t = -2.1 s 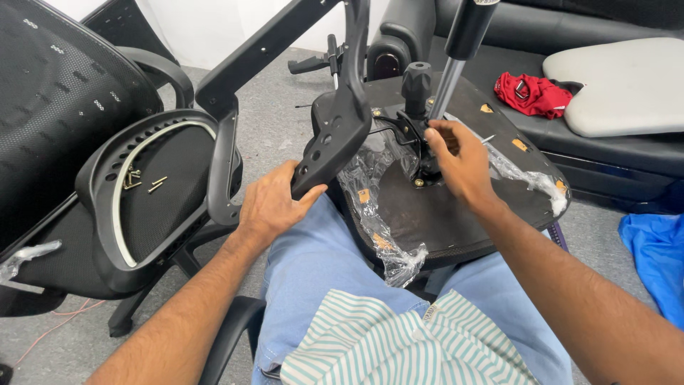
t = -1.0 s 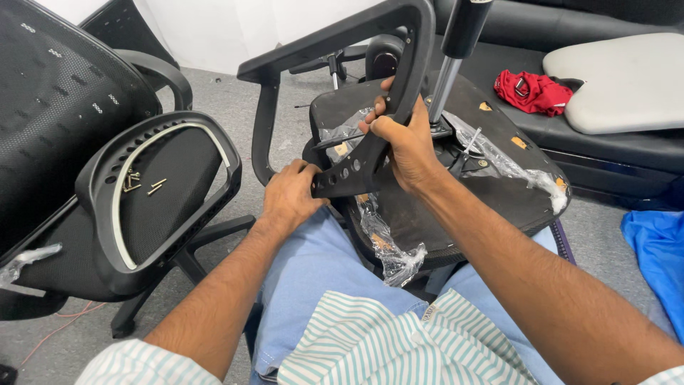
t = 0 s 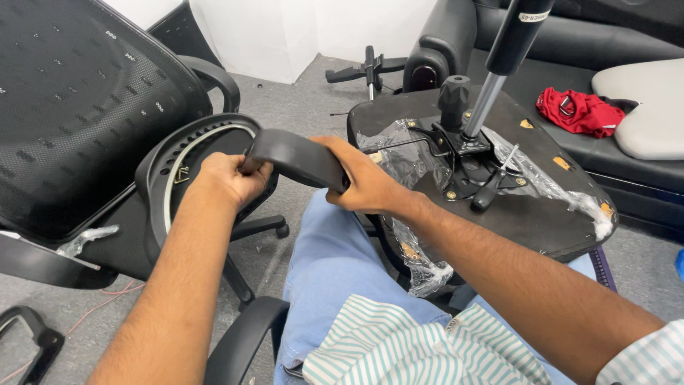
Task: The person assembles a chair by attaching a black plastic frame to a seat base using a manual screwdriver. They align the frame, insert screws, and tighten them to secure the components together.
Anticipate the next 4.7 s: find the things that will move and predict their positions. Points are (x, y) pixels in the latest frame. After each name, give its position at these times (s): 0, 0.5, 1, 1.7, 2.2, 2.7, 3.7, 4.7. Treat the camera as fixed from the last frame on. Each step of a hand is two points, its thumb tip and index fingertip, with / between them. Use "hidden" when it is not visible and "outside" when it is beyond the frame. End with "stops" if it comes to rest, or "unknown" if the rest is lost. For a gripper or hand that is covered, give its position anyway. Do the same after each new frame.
black plastic armrest frame: (299, 158) (292, 205) (303, 218) (292, 196) (320, 169) (340, 144) (360, 180) (353, 167)
left hand: (238, 155)/(256, 149) (253, 185)/(254, 190) (248, 209)/(245, 224) (236, 207)/(242, 213) (277, 192)/(289, 199) (297, 164)/(324, 181) (334, 195)/(343, 193) (328, 187)/(338, 196)
right hand: (335, 195)/(308, 143) (319, 234)/(285, 184) (357, 177)/(382, 152) (329, 165)/(330, 165) (349, 134)/(347, 123) (359, 114)/(360, 94) (358, 163)/(364, 126) (382, 139)/(376, 115)

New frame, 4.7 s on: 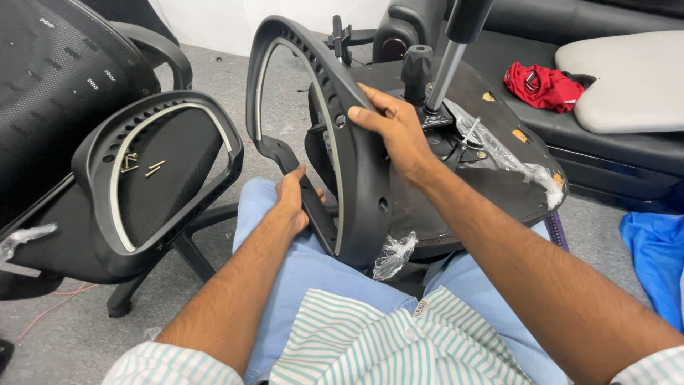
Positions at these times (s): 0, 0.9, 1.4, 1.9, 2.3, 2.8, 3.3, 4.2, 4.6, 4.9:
black plastic armrest frame: (326, 144) (259, 138) (221, 130) (260, 125) (345, 139) (409, 180) (473, 202) (575, 179) (539, 175) (539, 170)
left hand: (301, 166)/(312, 176) (205, 122)/(198, 131) (171, 111)/(150, 111) (210, 89)/(182, 86) (317, 105)/(285, 102) (390, 157)/(351, 157) (458, 181)/(396, 180) (583, 160)/(583, 170) (536, 155)/(537, 161) (528, 155)/(529, 157)
right hand: (354, 113)/(348, 85) (341, 112)/(330, 111) (291, 125)/(308, 112) (339, 96)/(333, 106) (420, 120)/(409, 118) (487, 148)/(476, 145) (549, 172)/(538, 170) (625, 204)/(600, 207) (593, 204)/(582, 195) (591, 174)/(571, 177)

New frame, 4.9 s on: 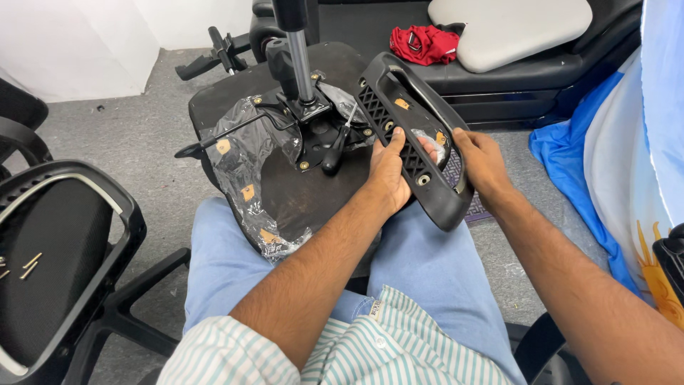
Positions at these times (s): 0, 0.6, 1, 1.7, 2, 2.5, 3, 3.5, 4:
black plastic armrest frame: (415, 139) (414, 127) (416, 121) (411, 109) (410, 104) (408, 105) (408, 110) (405, 139) (397, 156)
black chair seat base with gas lift: (313, 145) (313, 145) (312, 150) (312, 148) (315, 146) (312, 146) (307, 147) (299, 144) (295, 137)
left hand: (398, 129)/(402, 130) (394, 137)/(403, 140) (425, 195)/(412, 148) (419, 199)/(417, 154) (413, 207)/(418, 164) (408, 205)/(416, 165) (396, 216)/(410, 173) (344, 232)/(378, 187) (361, 224)/(348, 188)
right hand: (457, 129)/(448, 135) (416, 164)/(418, 159) (429, 142)/(427, 140) (427, 118)/(435, 115) (429, 115)/(433, 112) (421, 112)/(428, 131) (418, 118)/(418, 141) (405, 146)/(396, 163) (390, 162)/(390, 192)

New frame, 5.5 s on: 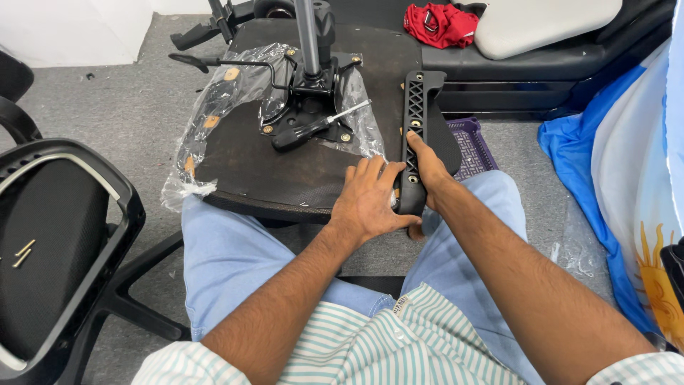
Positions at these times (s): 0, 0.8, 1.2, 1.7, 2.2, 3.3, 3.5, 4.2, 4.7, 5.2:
black plastic armrest frame: (415, 137) (412, 140) (392, 161) (379, 165) (373, 185) stops
black chair seat base with gas lift: (310, 120) (310, 118) (309, 116) (307, 114) (310, 127) (307, 133) (307, 133) (308, 128) stops
left hand: (416, 225)/(400, 164) (401, 231)/(398, 167) (347, 245)/(358, 172) (333, 229)/(330, 176) (320, 250)/(324, 196) stops
right hand: (410, 132)/(392, 152) (406, 136)/(393, 163) (380, 152)/(354, 181) (356, 163)/(338, 193) (346, 185)/(330, 214) (350, 191)/(375, 218) (363, 187)/(396, 210) (416, 169)/(423, 135) stops

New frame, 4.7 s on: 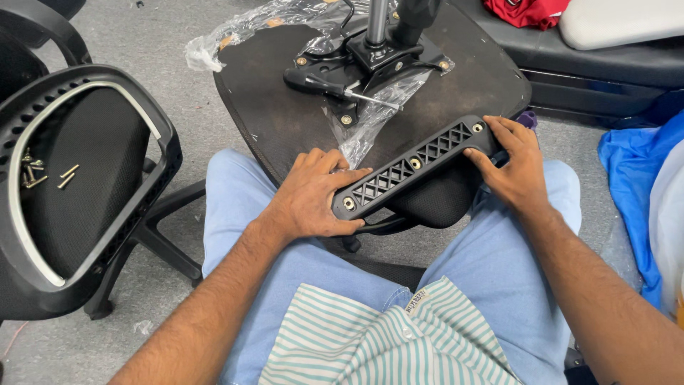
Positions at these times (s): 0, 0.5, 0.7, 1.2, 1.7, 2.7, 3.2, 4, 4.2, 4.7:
black plastic armrest frame: (416, 168) (415, 168) (412, 168) (408, 165) (409, 167) (399, 166) (389, 165) (379, 163) (379, 162) (391, 166)
left hand: (356, 228)/(368, 172) (355, 228)/(368, 172) (351, 226)/(367, 171) (350, 224)/(361, 169) (312, 185)/(306, 139) (320, 228)/(307, 170) (306, 223)/(299, 166) (291, 214)/(287, 154) (271, 154)/(246, 118) (279, 143)/(280, 159)
right hand: (468, 154)/(487, 120) (467, 152)/(484, 119) (463, 152)/(480, 119) (462, 150)/(481, 118) (466, 149)/(485, 117) (456, 151)/(477, 120) (449, 154)/(470, 124) (438, 154)/(461, 126) (439, 155)/(461, 125) (450, 157)/(471, 126)

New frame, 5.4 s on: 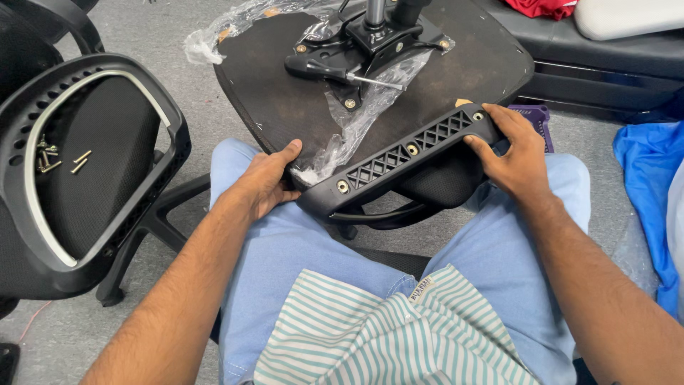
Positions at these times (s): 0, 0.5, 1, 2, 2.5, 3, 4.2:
left hand: (298, 141)/(299, 158) (314, 151)/(280, 114) (356, 203)/(345, 166) (363, 207)/(346, 164) (378, 191)/(359, 152) (374, 189)/(354, 153) (367, 192)/(348, 157)
right hand: (467, 139)/(486, 106) (470, 139)/(488, 104) (465, 137)/(482, 100) (464, 129)/(478, 94) (510, 64)/(512, 74) (500, 71)/(501, 89) (489, 79)/(484, 98)

